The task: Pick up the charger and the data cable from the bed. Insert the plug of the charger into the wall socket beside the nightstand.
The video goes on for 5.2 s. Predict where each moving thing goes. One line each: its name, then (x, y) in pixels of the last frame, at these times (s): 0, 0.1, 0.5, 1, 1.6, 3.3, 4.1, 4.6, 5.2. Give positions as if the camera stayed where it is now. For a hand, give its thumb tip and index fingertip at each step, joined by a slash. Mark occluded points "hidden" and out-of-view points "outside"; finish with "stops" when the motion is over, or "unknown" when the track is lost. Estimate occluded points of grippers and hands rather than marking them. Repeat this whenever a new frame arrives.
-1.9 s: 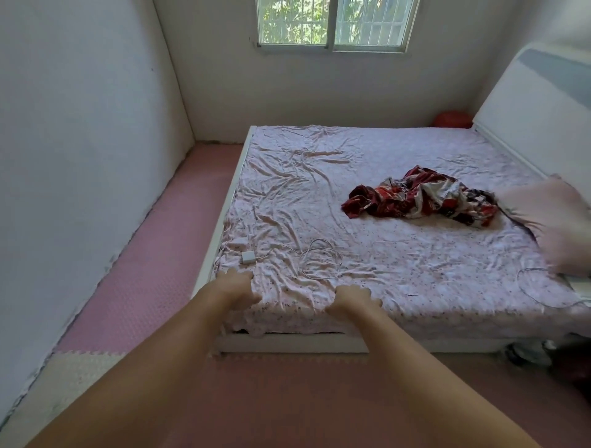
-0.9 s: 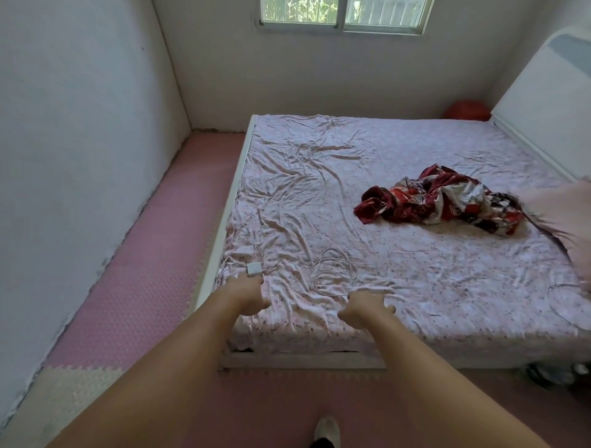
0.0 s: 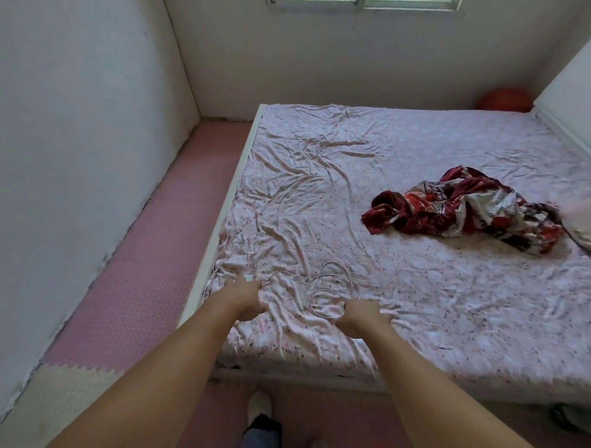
white charger block: (248, 277) (248, 277) (248, 277) (248, 277) (248, 277) (250, 277) (298, 235) (466, 220) outside
white data cable: (328, 289) (328, 289) (328, 289) (328, 289) (328, 289) (335, 283) (354, 286) (589, 384) hidden
left hand: (267, 304)/(257, 282) (266, 297)/(257, 277) (252, 268)/(248, 252) (243, 265)/(241, 256) (259, 288)/(255, 279) (256, 276)/(254, 274) (301, 237)/(292, 218) (467, 228)/(477, 219) outside
right hand: (343, 320)/(347, 313) (340, 316)/(344, 309) (321, 291)/(327, 291) (313, 292)/(329, 284) (312, 298)/(323, 305) (330, 288)/(335, 288) (362, 285)/(356, 278) outside unknown

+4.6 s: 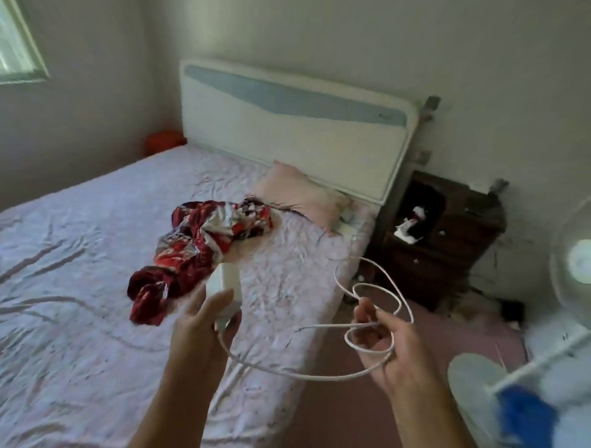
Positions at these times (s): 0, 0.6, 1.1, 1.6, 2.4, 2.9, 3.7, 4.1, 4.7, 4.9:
white charger block: (224, 288) (442, 295) (463, 301) (447, 262) (417, 204) (428, 189) (447, 176) (443, 157) (436, 153) (439, 150)
white data cable: (366, 325) outside outside outside (523, 234) (525, 213) (528, 196) (511, 175) (498, 165) (498, 160)
left hand: (232, 295)/(230, 279) (449, 284)/(446, 281) (471, 283)/(461, 283) (450, 247)/(446, 253) (418, 194)/(419, 200) (429, 180)/(427, 186) (445, 169)/(450, 172) (441, 153)/(446, 154) (436, 149)/(437, 154) (438, 145)/(437, 150)
right hand: (368, 309)/(361, 302) outside outside outside (535, 234)/(539, 228) (532, 213)/(532, 206) (532, 196)/(530, 190) (518, 176)/(516, 171) (504, 166)/(502, 162) (504, 161)/(500, 158)

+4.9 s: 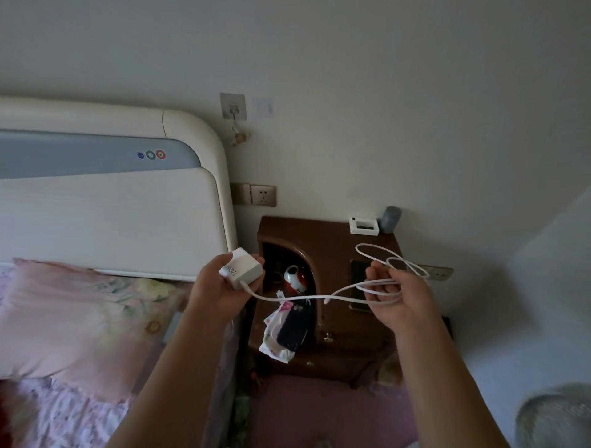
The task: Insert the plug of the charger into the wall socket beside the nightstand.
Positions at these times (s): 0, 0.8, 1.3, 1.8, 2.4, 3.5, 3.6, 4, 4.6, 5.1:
white charger block: (242, 268) (275, 224) (264, 204) (261, 204) (264, 206) (263, 201) stops
white data cable: (371, 285) (371, 238) (342, 219) (327, 222) (312, 230) (305, 233) (304, 232) (304, 232) (306, 234) (309, 233)
left hand: (236, 255)/(246, 253) (272, 214)/(277, 216) (258, 198)/(270, 199) (256, 198)/(258, 201) (265, 204)/(263, 197) (265, 199)/(260, 192) (264, 199)/(260, 192) (264, 197)/(259, 190) (264, 197)/(258, 194) (265, 195)/(256, 198)
right hand: (383, 268)/(375, 260) (376, 226)/(370, 222) (347, 207)/(342, 204) (330, 212)/(324, 211) (312, 223)/(308, 222) (304, 226)/(299, 227) (305, 226)/(300, 225) (305, 225)/(301, 224) (306, 226)/(303, 226) (309, 225)/(307, 224)

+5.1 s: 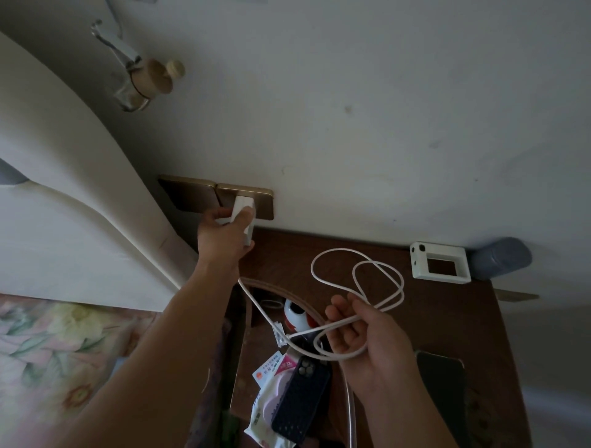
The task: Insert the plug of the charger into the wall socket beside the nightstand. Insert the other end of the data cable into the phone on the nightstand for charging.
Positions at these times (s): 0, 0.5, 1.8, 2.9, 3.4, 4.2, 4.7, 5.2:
white charger block: (244, 213) (234, 225) stops
white data cable: (345, 320) (379, 340) outside outside outside outside outside outside
left hand: (248, 208)/(231, 207) (232, 235)/(205, 217) (397, 368)/(431, 372) (466, 428)/outside (466, 444)/(483, 444) (442, 369)/(445, 336) (428, 375)/(427, 342) (426, 379)/(424, 344)
right hand: (346, 300)/(339, 293) (377, 317)/(371, 318) outside outside outside outside outside outside

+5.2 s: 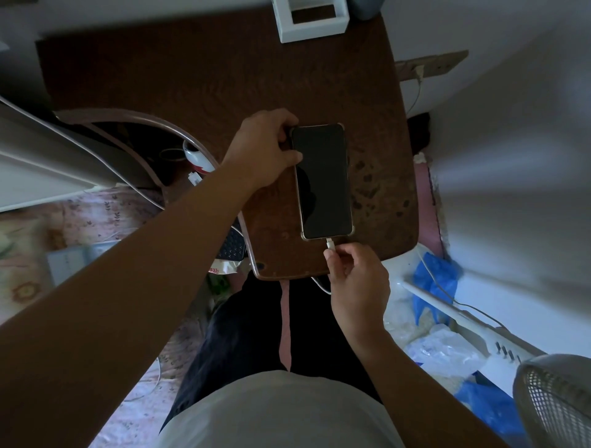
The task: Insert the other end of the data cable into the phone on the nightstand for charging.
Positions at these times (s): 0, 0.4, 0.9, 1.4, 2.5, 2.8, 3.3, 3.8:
left hand: (302, 154)/(299, 120) (301, 155)/(299, 126) (299, 153)/(300, 125) (300, 153)/(300, 124) (297, 150)/(297, 124) (294, 152)/(293, 127) (290, 154)/(292, 128) (287, 179)/(284, 144)

